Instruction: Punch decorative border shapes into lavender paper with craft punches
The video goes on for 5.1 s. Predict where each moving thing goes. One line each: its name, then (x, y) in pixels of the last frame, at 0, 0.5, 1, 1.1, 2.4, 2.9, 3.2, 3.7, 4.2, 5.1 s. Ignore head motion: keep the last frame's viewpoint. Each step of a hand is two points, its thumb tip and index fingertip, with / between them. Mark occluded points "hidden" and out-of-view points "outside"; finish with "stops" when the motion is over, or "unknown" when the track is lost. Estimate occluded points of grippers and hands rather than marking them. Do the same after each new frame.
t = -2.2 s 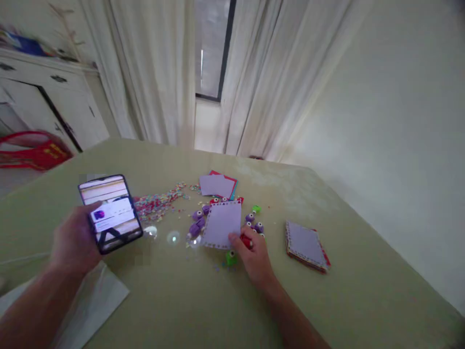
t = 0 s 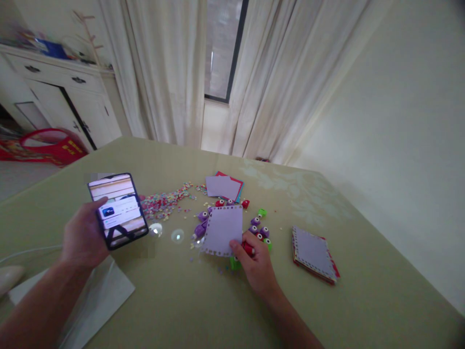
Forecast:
black smartphone: (118, 210) (117, 211) (117, 212) (117, 212) (106, 211) (105, 211) (107, 212) (112, 216) stops
lavender paper sheet with punched border: (222, 231) (222, 232) (222, 232) (222, 232) (224, 231) (229, 226) (233, 225) (227, 221) (213, 215) (220, 221)
red craft punch: (248, 249) (249, 250) (248, 250) (248, 250) (250, 249) (256, 245) (260, 245) (257, 248) (243, 238) (239, 247)
left hand: (118, 206)/(130, 189) (118, 208)/(130, 188) (117, 210)/(128, 190) (116, 209)/(127, 190) (67, 194)/(119, 190) (64, 193)/(96, 201) unknown
right hand: (232, 241)/(241, 255) (232, 241)/(241, 257) (231, 242)/(241, 257) (231, 242)/(241, 257) (233, 241)/(244, 256) (240, 236)/(243, 251) (244, 234)/(244, 247) (243, 239)/(246, 254) (239, 236)/(232, 228) (238, 244)/(232, 254)

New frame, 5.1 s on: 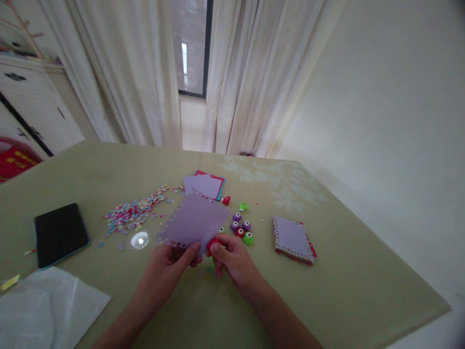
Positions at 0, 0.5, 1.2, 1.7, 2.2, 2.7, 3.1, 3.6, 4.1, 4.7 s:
lavender paper sheet with punched border: (194, 222) (191, 220) (196, 225) (200, 226) (200, 225) (201, 225) (193, 222) (174, 206) (158, 201) (165, 203)
red craft punch: (214, 246) (213, 246) (212, 251) (213, 255) (213, 255) (221, 246) (227, 238) (260, 228) (264, 229) (270, 231)
left hand: (202, 244)/(198, 259) (201, 242)/(199, 252) (201, 248)/(198, 263) (205, 247)/(199, 259) (205, 246)/(197, 261) (206, 247)/(201, 258) (199, 243)/(193, 258) (176, 225)/(165, 238) (164, 222)/(160, 236) (168, 225)/(161, 241)
right hand: (211, 244)/(209, 255) (211, 242)/(209, 252) (200, 255)/(202, 258) (203, 249)/(202, 259) (201, 251)/(198, 261) (200, 251)/(198, 266) (230, 223)/(220, 230) (245, 214)/(244, 214) (252, 214)/(252, 214) (226, 227)/(225, 217)

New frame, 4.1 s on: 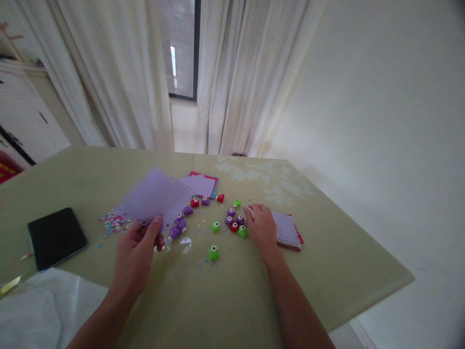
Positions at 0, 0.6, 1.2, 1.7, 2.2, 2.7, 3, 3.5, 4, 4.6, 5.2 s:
lavender paper sheet with punched border: (156, 199) (163, 201) (175, 206) (186, 214) (198, 221) (198, 221) (202, 222) (201, 221) (203, 222) (201, 222) (182, 212)
green craft punch: (237, 204) (237, 204) (235, 202) (209, 235) (206, 241) (206, 244) (205, 246) (204, 245) (205, 246) (207, 241) (219, 233)
left hand: (163, 218)/(159, 231) (166, 220)/(160, 236) (175, 221)/(169, 236) (192, 230)/(187, 241) (196, 238)/(191, 252) (200, 238)/(191, 253) (201, 238)/(193, 257) (203, 236)/(195, 257) (203, 237)/(196, 255) (203, 237)/(197, 256) (187, 227)/(183, 251)
right hand: (245, 209)/(245, 209) (221, 222)/(220, 214) (235, 206)/(235, 197) (207, 235)/(203, 236) (202, 238)/(201, 245) (203, 237)/(202, 247) (202, 238)/(201, 247) (205, 236)/(202, 250) (204, 237)/(203, 252) (201, 241)/(203, 256) (218, 221)/(215, 227)

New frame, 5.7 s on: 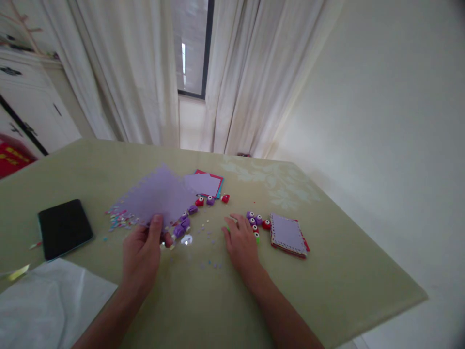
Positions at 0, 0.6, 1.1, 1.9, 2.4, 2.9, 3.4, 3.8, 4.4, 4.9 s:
lavender paper sheet with punched border: (156, 197) (170, 199) (188, 209) (183, 216) (186, 216) (190, 219) (203, 218) (204, 220) (205, 221) (193, 216)
purple craft punch: (179, 232) (188, 244) (213, 236) (212, 231) (211, 231) (209, 234) (206, 240) (206, 240) (206, 242) (220, 234)
left hand: (162, 213)/(165, 231) (175, 219)/(174, 232) (194, 227)/(189, 235) (202, 237)/(200, 249) (200, 237)/(200, 245) (199, 236)/(197, 248) (201, 236)/(198, 242) (202, 238)/(199, 245) (204, 240)/(202, 246) (196, 232)/(191, 245)
right hand: (225, 228)/(221, 222) (190, 254)/(187, 249) (206, 242)/(208, 231) (211, 233)/(213, 228) (208, 234)/(210, 226) (204, 239)/(210, 231) (210, 234)/(206, 243) (208, 236)/(208, 243) (208, 236)/(209, 248) (208, 234)/(216, 228)

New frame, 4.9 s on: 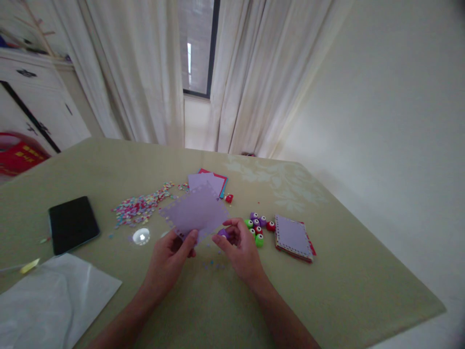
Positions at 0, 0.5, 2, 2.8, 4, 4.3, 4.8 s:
lavender paper sheet with punched border: (196, 215) (175, 200) (195, 219) (196, 230) stops
purple craft punch: (223, 235) (241, 223) stops
purple craft punch: hidden (187, 230) (214, 238) (217, 237) (214, 244) stops
left hand: (199, 232)/(194, 244) (182, 221)/(179, 234) (199, 234)/(191, 250) (204, 241)/(198, 259) (208, 246)/(201, 258) (206, 248)/(201, 250) (207, 248)/(202, 256)
right hand: (211, 234)/(220, 228) (238, 218)/(236, 217) (212, 239)/(212, 235) (217, 232)/(215, 236) (212, 235)/(217, 252) stops

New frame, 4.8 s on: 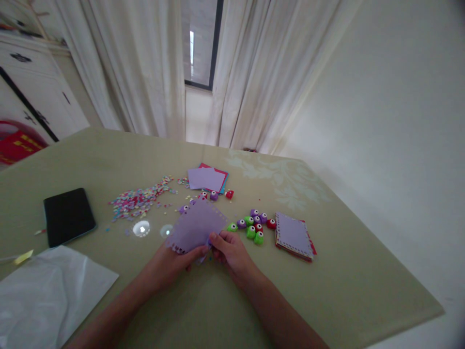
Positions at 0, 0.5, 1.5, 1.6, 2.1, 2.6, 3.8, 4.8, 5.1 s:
lavender paper sheet with punched border: (196, 226) (197, 228) (192, 225) (193, 219) (213, 238) (156, 204) (188, 217) (191, 231) (193, 230)
purple craft punch: (211, 240) (212, 241) (221, 235) (234, 226) (227, 222) (222, 219) (222, 219) (222, 219) hidden
purple craft punch: hidden hidden hidden hidden (169, 240) (187, 238) (221, 230) (223, 232) (222, 234)
left hand: (206, 245)/(200, 252) (205, 246)/(196, 257) (203, 241)/(197, 251) (202, 237)/(199, 245) (201, 245)/(206, 247) (178, 215)/(181, 223) (204, 234)/(198, 240) (204, 243)/(202, 234) (204, 244)/(204, 236)
right hand: (210, 232)/(213, 248) (209, 233)/(213, 249) (220, 225)/(220, 233) (221, 225)/(223, 226) (210, 216)/(212, 213) (194, 235)/(191, 234) (219, 225)/(214, 232) (221, 223)/(216, 234) (214, 229)/(214, 237)

